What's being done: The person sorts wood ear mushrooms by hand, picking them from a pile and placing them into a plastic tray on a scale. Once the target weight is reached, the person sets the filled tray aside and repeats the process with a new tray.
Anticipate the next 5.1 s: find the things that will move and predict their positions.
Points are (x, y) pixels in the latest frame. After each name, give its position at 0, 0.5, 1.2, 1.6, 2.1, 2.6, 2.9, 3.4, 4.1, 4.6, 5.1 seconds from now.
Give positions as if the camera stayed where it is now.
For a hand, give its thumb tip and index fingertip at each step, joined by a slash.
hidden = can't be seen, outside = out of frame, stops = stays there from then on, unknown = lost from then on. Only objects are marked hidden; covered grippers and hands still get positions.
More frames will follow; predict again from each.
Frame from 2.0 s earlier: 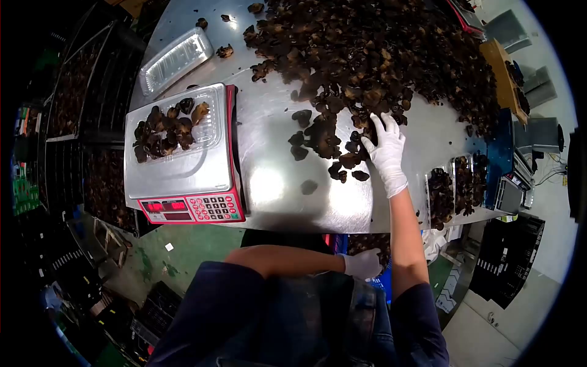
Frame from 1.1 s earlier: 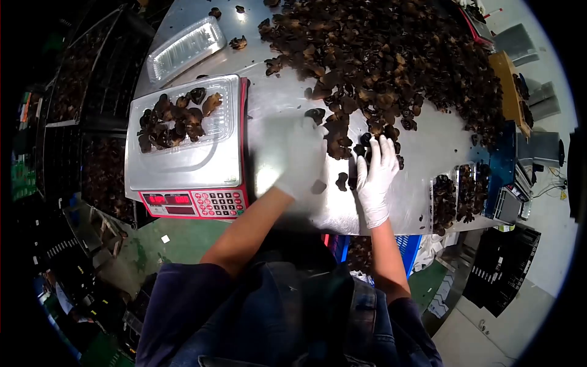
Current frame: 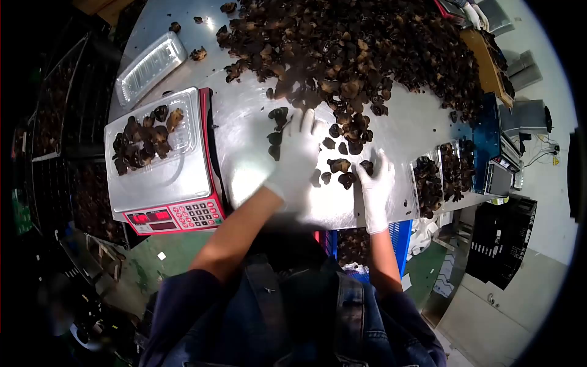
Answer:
left hand: (313, 142)/(319, 122) (302, 177)/(306, 153) (280, 173)/(274, 151) (285, 145)/(285, 134) (317, 189)/(320, 184) (304, 168)/(298, 147) (304, 148)/(298, 141) (289, 180)/(289, 163) (309, 178)/(308, 166) (273, 161)/(271, 152) (140, 140)/(118, 119)
right hand: (359, 168)/(381, 150) (357, 158)/(364, 147) (319, 135)/(327, 115) (349, 156)/(353, 145) (382, 228)/(383, 210) (340, 166)/(340, 154) (365, 152)/(366, 143) (392, 187)/(396, 182) (339, 181)/(345, 168) (314, 162)/(314, 151) (160, 150)/(149, 118)

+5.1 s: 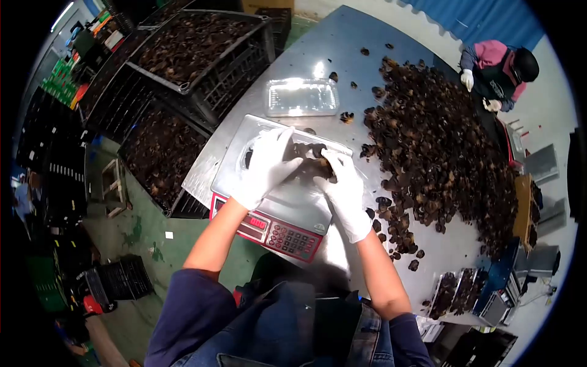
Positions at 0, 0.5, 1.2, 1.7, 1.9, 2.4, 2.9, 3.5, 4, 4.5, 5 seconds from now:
left hand: (297, 159)/(293, 129) (358, 221)/(371, 208) (389, 246)/(392, 241) (406, 245)/(405, 245) (410, 246)/(410, 245) (301, 181)/(310, 168) (267, 170)/(265, 151) (227, 165)/(225, 153) (217, 155)/(210, 141) (295, 179)/(269, 127) (364, 222)/(372, 210)
right hand: (318, 181)/(325, 153) (410, 270)/(410, 266) (397, 265)/(403, 261) (413, 268)/(418, 263) (415, 266)/(420, 263) (342, 175)/(350, 158) (356, 173)/(355, 158) (318, 146)/(314, 140) (367, 159)/(367, 151) (368, 192)/(371, 179) (391, 248)/(394, 243)

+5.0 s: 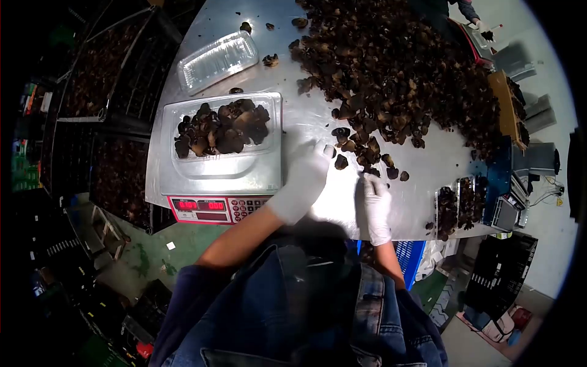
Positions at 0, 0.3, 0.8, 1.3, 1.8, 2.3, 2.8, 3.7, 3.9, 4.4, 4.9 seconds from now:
clear plastic tray of mushrooms: (223, 129) (223, 129) (223, 129) (223, 129) (223, 129) (224, 129) (226, 133) (406, 225) (406, 222) (409, 219) (418, 221)
left hand: (322, 164)/(326, 148) (326, 156)/(324, 151) (169, 126)/(160, 114) (153, 138)/(152, 124) (159, 160)/(157, 147) (172, 158)/(165, 146) (177, 143)/(172, 136) (408, 192)/(410, 186) (410, 188)/(411, 182) (414, 185)/(414, 178) (420, 196)/(429, 185)
right hand: (366, 181)/(368, 175) (338, 165)/(343, 157) (351, 136)/(346, 133) (188, 128)/(179, 119) (191, 139)/(184, 123) (292, 124)/(289, 112) (261, 123)/(260, 101) (423, 253)/(425, 248) (419, 251)/(421, 248) (422, 262)/(421, 259) (424, 247)/(418, 246)

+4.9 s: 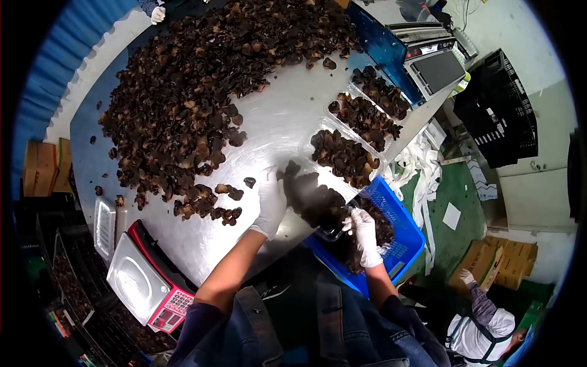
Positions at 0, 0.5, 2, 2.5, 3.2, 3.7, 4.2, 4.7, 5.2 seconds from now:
clear plastic tray of mushrooms: (314, 197) (316, 183) hidden hidden hidden (307, 180) stops
clear plastic tray: (105, 228) (105, 228) (112, 209) (108, 220) (132, 284) stops
left hand: (279, 183)/(277, 165) (287, 162)/(280, 147) (118, 211)/(117, 207) (106, 221)/(107, 220) (148, 299)/(137, 294) (186, 292)/(179, 284) (190, 218)/(177, 205) (180, 233)/(171, 220) (182, 225)/(181, 223)
right hand: (353, 209)/(348, 211) (360, 197)/(357, 197) unknown

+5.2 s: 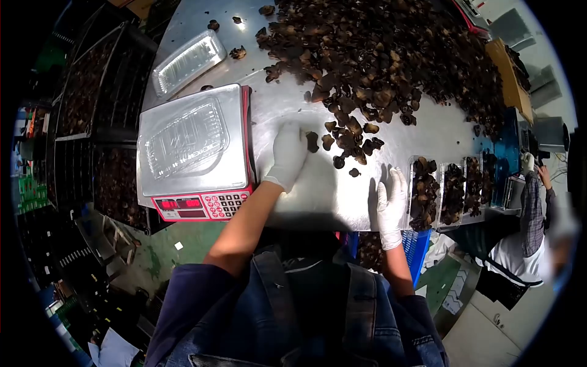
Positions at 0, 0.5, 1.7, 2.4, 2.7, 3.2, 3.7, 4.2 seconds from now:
handful of dark wood ear mushrooms: hidden (324, 168) (334, 164) (334, 164) (334, 164) (334, 164) (337, 164) (341, 165)
left hand: (305, 135)/(303, 131) (324, 170)/(321, 151) (345, 104)/(349, 92) (316, 171)/(315, 155) (310, 165)/(307, 144) (311, 128)/(311, 124) (322, 185)/(310, 138) (330, 168)/(339, 150)
right hand: (380, 184)/(393, 170) (329, 172)/(337, 150) (375, 115)/(390, 94) (355, 131)/(359, 121) (356, 132)/(358, 124) (368, 206)/(381, 179) (350, 188)/(361, 161) (336, 176)/(345, 153)

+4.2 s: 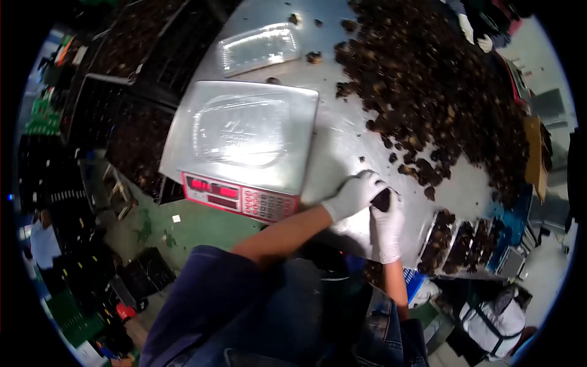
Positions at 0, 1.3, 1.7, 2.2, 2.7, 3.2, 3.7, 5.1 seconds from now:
clear plastic tray of mushrooms: (437, 241) (437, 241) (437, 241) (437, 241) (437, 241) (437, 241) (443, 241) (467, 240)
handful of dark wood ear mushrooms: (380, 197) (246, 128) (236, 126) stops
left hand: (371, 198)/(385, 184) (244, 152)/(242, 112) (378, 171)/(376, 142) (390, 200)/(399, 179) (394, 212)/(404, 196) (414, 181)/(421, 175) (413, 227)/(416, 222) (383, 184)/(383, 179)
right hand: (373, 206)/(388, 188) (399, 196)/(403, 190) (400, 190)/(422, 176) (428, 161)/(427, 158) (433, 194)/(437, 187) (426, 196)/(438, 182) (438, 245)/(436, 237) (402, 222)/(412, 208)

